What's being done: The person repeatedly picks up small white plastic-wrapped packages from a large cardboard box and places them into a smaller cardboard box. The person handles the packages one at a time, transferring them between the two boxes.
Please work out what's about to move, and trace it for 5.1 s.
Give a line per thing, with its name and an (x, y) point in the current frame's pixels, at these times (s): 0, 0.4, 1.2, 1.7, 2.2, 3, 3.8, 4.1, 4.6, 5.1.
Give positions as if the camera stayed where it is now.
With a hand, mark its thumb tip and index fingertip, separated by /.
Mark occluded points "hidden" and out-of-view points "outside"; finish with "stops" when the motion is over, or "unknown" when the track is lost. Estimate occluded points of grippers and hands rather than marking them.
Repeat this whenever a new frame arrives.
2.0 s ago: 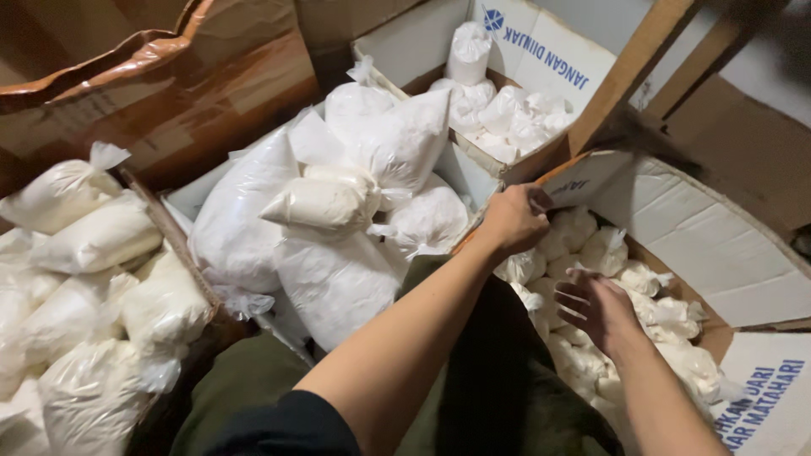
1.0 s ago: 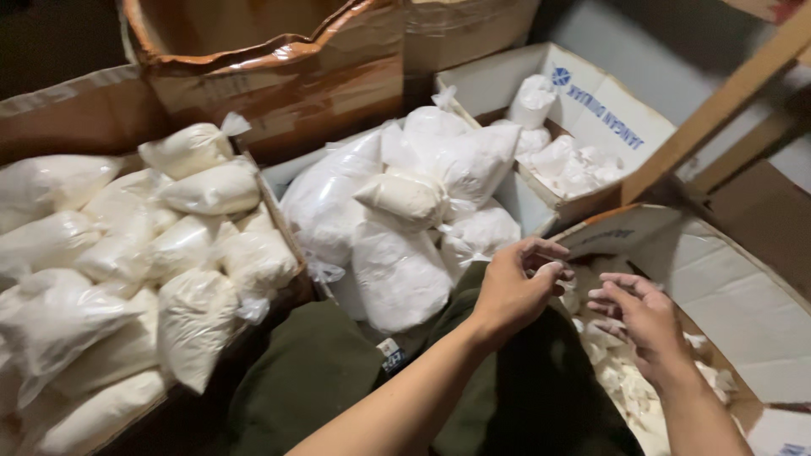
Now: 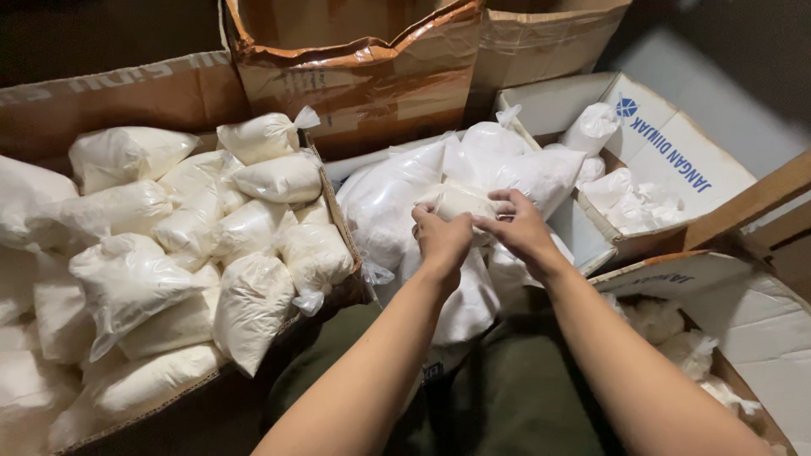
small cream powder bag: (461, 204) (449, 206) (466, 233) (553, 245) (671, 258) (795, 279) outside outside outside outside
left hand: (468, 219)/(428, 208) (465, 217)/(417, 214) (446, 202)/(474, 220) (552, 205)/(553, 220) (674, 219)/(656, 223) (767, 234)/(739, 238) (805, 360)/(732, 339) (769, 395)/(743, 380) (809, 435)/(777, 421) (769, 444)/(742, 431)
right hand: (478, 219)/(491, 196) (455, 225)/(471, 184) (474, 276)/(482, 222) (552, 294)/(590, 239) (698, 288)/(719, 253) (755, 314)/(745, 272) outside outside outside outside/(802, 449)

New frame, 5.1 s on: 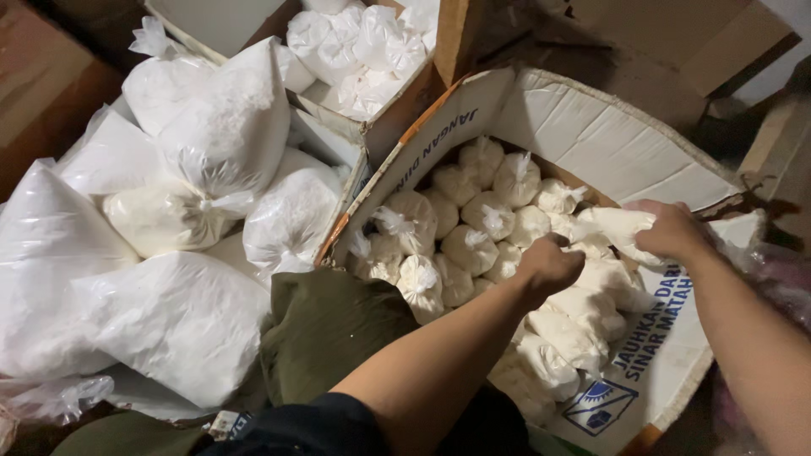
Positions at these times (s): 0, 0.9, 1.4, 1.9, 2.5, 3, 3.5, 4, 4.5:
small cream powder bag: (623, 233) (617, 246) (594, 257) (594, 257) hidden hidden hidden hidden hidden
left hand: (578, 256)/(564, 244) (568, 262)/(544, 247) (550, 256)/(527, 239) (561, 234)/(538, 208) (429, 199)/(403, 154) (245, 240)/(201, 188) (42, 327)/(2, 291) (49, 342)/(20, 316) (6, 365)/outside
right hand: (641, 242)/(629, 208) (630, 256)/(605, 232) (628, 241)/(627, 218) (611, 247)/(600, 230) (529, 206)/(524, 181) (319, 204)/(309, 173) (143, 251)/(130, 226) (136, 263)/(137, 216) (168, 250)/(162, 193)

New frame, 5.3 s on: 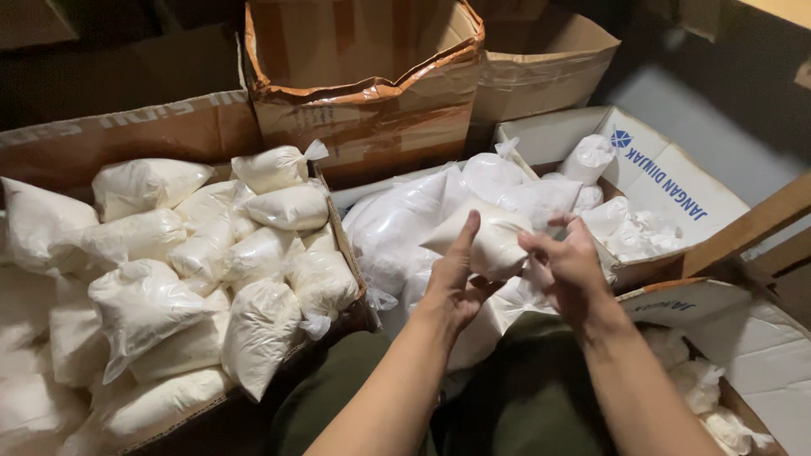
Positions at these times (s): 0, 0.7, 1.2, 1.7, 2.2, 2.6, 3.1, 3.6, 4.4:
small cream powder bag: (484, 239) (467, 238) (490, 242) (538, 245) (627, 261) (704, 292) (717, 317) (721, 330) (716, 337)
left hand: (471, 216)/(480, 239) (480, 229)/(468, 228) (461, 212)/(471, 231) (496, 216)/(534, 261) (584, 219)/(620, 269) (675, 234)/(682, 268) (697, 260)/(690, 282) (696, 278)/(682, 283) (662, 288)/(661, 275)
right hand: (525, 236)/(546, 218) (515, 259)/(497, 245) (515, 281)/(501, 260) (570, 292)/(563, 254) (681, 293)/(660, 274) (758, 318)/(738, 298) (775, 336)/(756, 321) (779, 339)/(755, 329) (781, 346)/(764, 335)

